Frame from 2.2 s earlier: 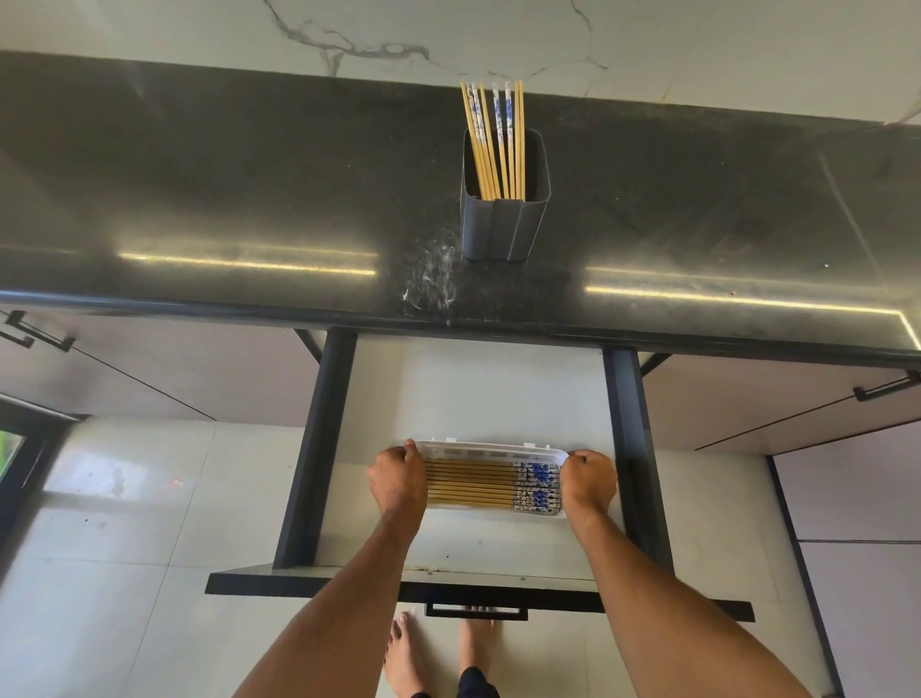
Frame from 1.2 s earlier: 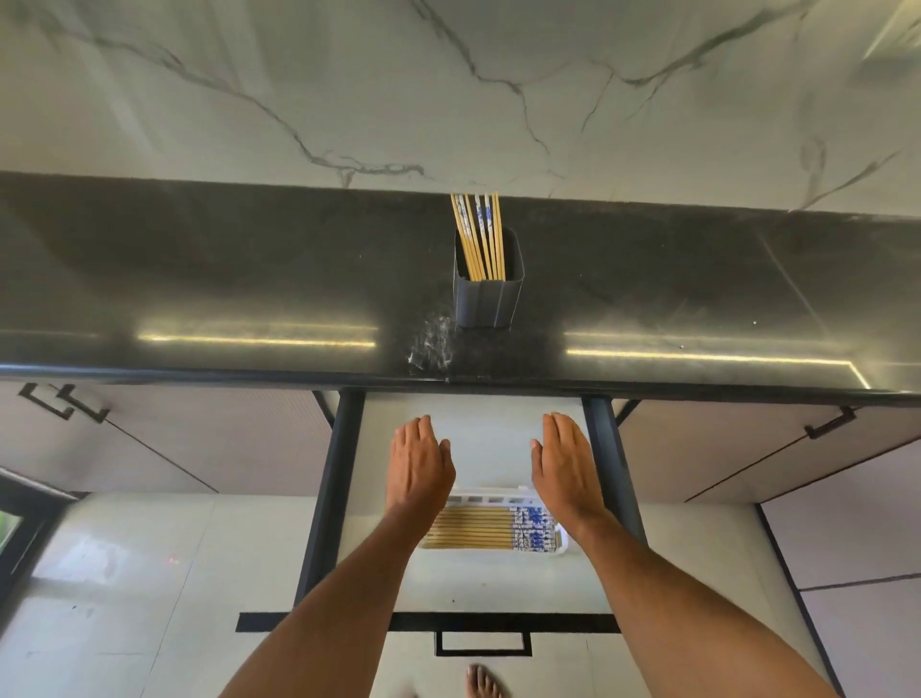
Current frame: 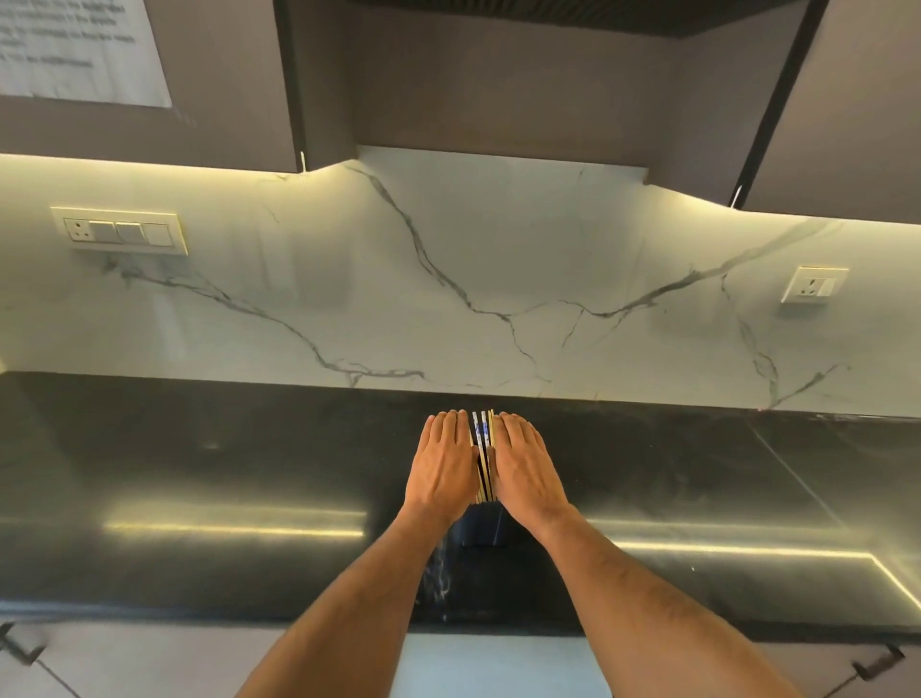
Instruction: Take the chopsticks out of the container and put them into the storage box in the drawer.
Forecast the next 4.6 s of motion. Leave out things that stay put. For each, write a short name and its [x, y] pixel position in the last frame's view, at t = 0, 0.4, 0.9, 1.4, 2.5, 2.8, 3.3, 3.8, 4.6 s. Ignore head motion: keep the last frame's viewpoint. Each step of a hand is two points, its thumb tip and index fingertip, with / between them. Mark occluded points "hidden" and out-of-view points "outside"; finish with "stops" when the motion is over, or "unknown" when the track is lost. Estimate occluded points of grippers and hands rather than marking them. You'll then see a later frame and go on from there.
bunch of wooden chopsticks with blue-white ends: [478, 458] [478, 458] [463, 443] [463, 442] [481, 447] [490, 426] [495, 430] [432, 518] [438, 536]
left hand: [481, 452]/[469, 421] [471, 443]/[466, 425] [462, 435]/[466, 427] [455, 439]/[468, 429] [470, 431]/[476, 419] [486, 408]/[493, 406] [482, 409]/[490, 410] [438, 485]/[449, 490] [423, 497]/[435, 489]
right hand: [481, 472]/[495, 417] [469, 464]/[476, 425] [461, 448]/[464, 419] [454, 432]/[456, 420] [477, 420]/[476, 416] [491, 387]/[489, 383] [518, 382]/[509, 373] [434, 543]/[407, 522] [485, 573]/[467, 550]

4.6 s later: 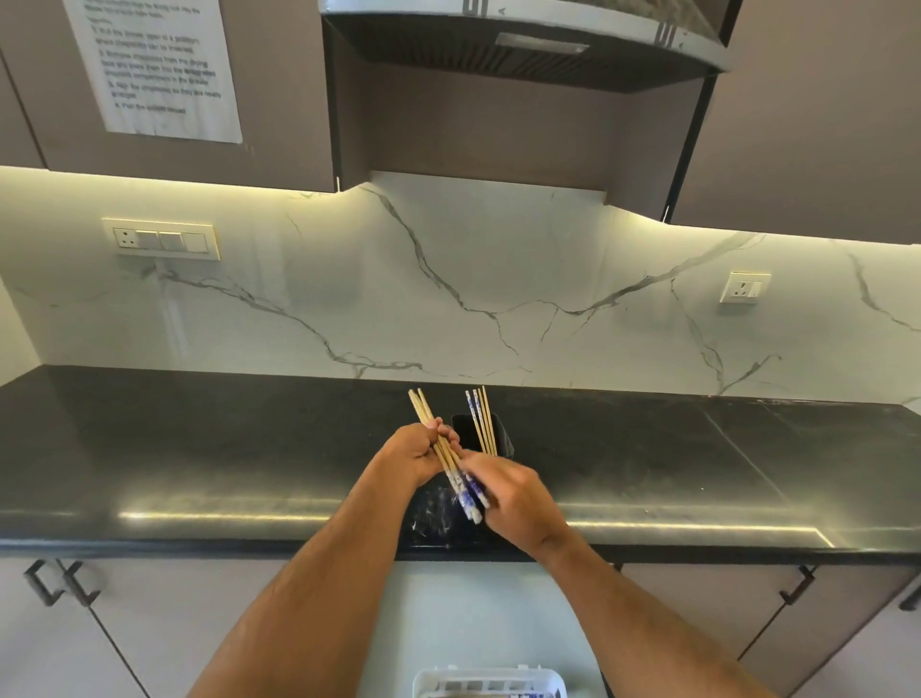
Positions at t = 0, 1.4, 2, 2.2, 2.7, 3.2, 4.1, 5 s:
bunch of wooden chopsticks with blue-white ends: [448, 456] [465, 426] [465, 476] [481, 478] [480, 489] [491, 517] [492, 691] outside
left hand: [435, 431]/[444, 424] [455, 438]/[438, 424] [457, 492]/[463, 483] [459, 495]/[465, 485] [468, 505]/[473, 490] [463, 531]/[474, 518] [462, 696]/[467, 697] outside
right hand: [483, 474]/[470, 459] [498, 463]/[498, 460] [503, 466]/[510, 462] [568, 427]/[544, 454] [524, 456]/[525, 460] [527, 526]/[521, 520] [538, 688]/[526, 696] outside

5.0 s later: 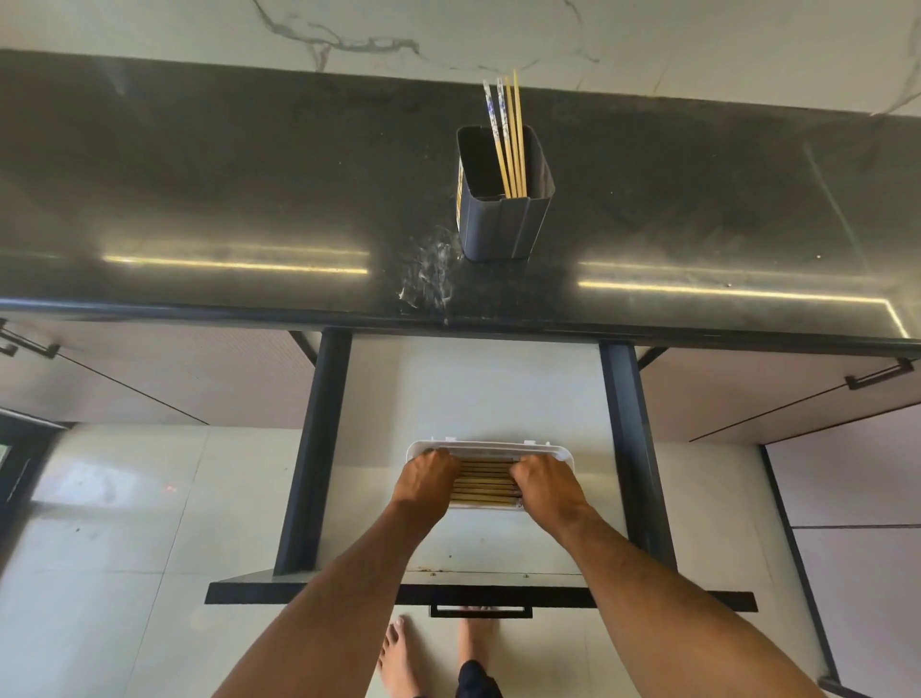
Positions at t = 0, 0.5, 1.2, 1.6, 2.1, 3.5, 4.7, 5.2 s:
bunch of wooden chopsticks with blue-white ends: [508, 140] [508, 140] [508, 140] [508, 140] [508, 140] [511, 147] outside outside
left hand: [441, 470]/[453, 467] [440, 476]/[451, 471] [455, 465]/[459, 451] [472, 418]/[461, 382] [477, 263]/[461, 203] [504, 92]/[504, 83] outside outside
right hand: [525, 474]/[518, 476] [517, 478]/[513, 475] [509, 480]/[513, 456] [505, 434]/[528, 390] [529, 273]/[569, 214] [516, 85]/[505, 86] outside outside

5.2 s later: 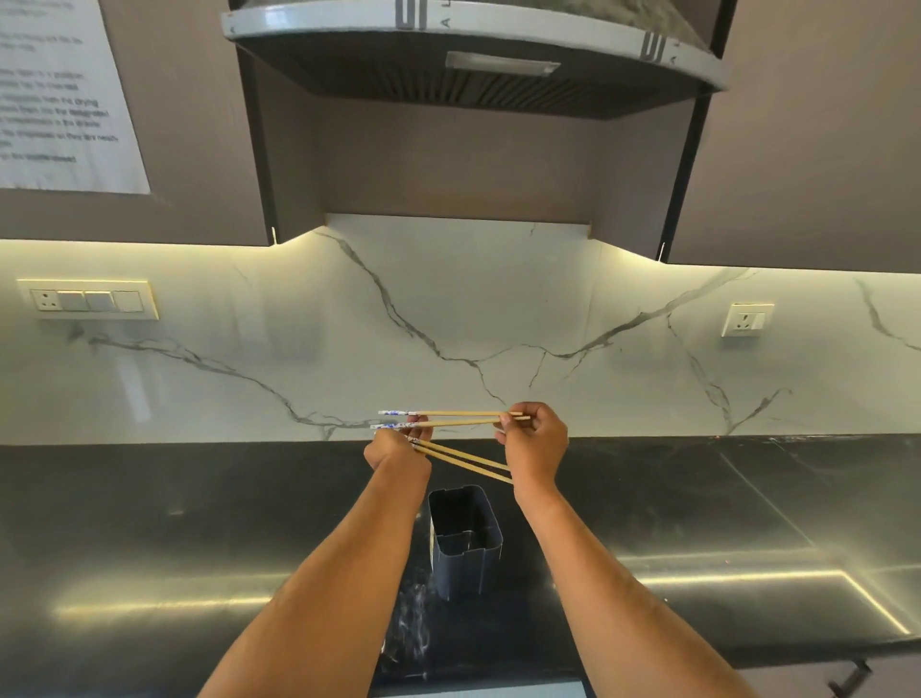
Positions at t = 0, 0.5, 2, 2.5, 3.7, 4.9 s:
bunch of wooden chopsticks with blue-white ends: [452, 438] [436, 452] [419, 454] [417, 459] [434, 515] [512, 621]
left hand: [384, 442]/[403, 426] [363, 452]/[375, 437] [398, 435]/[407, 428] [397, 443]/[408, 436] [405, 517]/[430, 481] [516, 593]/[527, 596]
right hand: [505, 419]/[508, 414] [491, 455]/[492, 446] [444, 475]/[443, 479] [447, 476]/[444, 480] [458, 539]/[457, 557] [515, 543]/[517, 496]

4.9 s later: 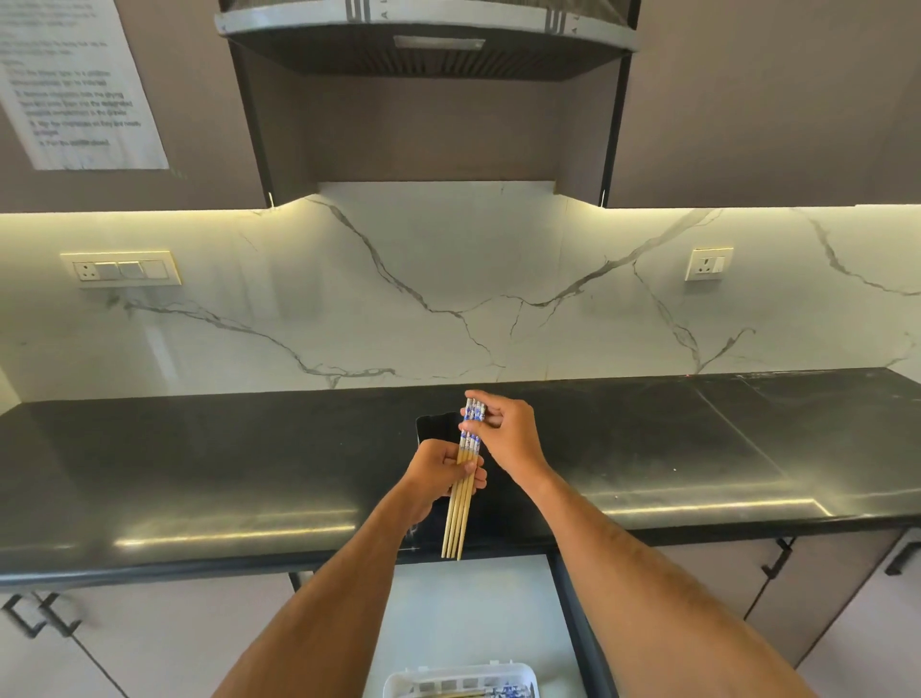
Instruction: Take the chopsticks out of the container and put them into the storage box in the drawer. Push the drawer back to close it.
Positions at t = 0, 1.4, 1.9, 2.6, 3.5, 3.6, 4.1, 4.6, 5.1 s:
bunch of wooden chopsticks with blue-white ends: [463, 479] [452, 528] [460, 654] outside outside outside outside stops
left hand: [469, 464]/[478, 466] [431, 534]/[445, 533] [419, 658]/[426, 659] outside outside/[430, 697] outside/[430, 694] outside outside outside
right hand: [467, 426]/[470, 394] [494, 531]/[486, 534] [493, 650]/[492, 659] outside/[487, 697] outside/[488, 692] outside/[487, 690] outside/[491, 678] outside outside

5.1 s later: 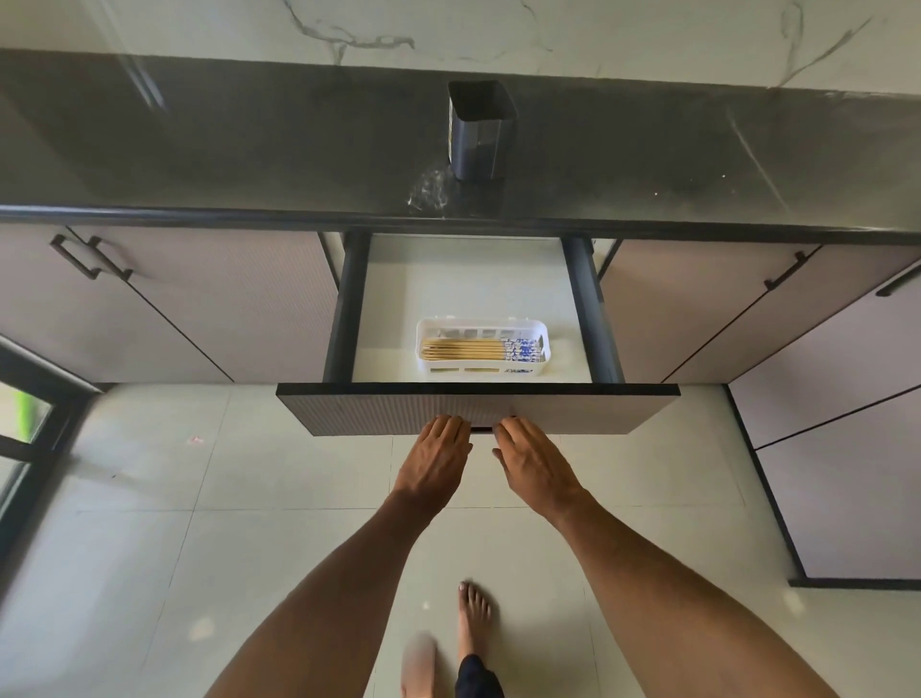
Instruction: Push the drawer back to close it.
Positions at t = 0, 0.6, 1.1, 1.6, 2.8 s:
kitchen drawer with black handle: [473, 331] [472, 330] [469, 304] [467, 282] [465, 266]
left hand: [467, 444]/[467, 427] [457, 439]/[473, 424] [459, 396]/[469, 385] [464, 326]/[469, 314] [455, 279]/[462, 260]
right hand: [501, 450]/[497, 429] [499, 436]/[491, 428] [490, 395]/[486, 383] [486, 328]/[484, 319] [482, 286]/[479, 265]

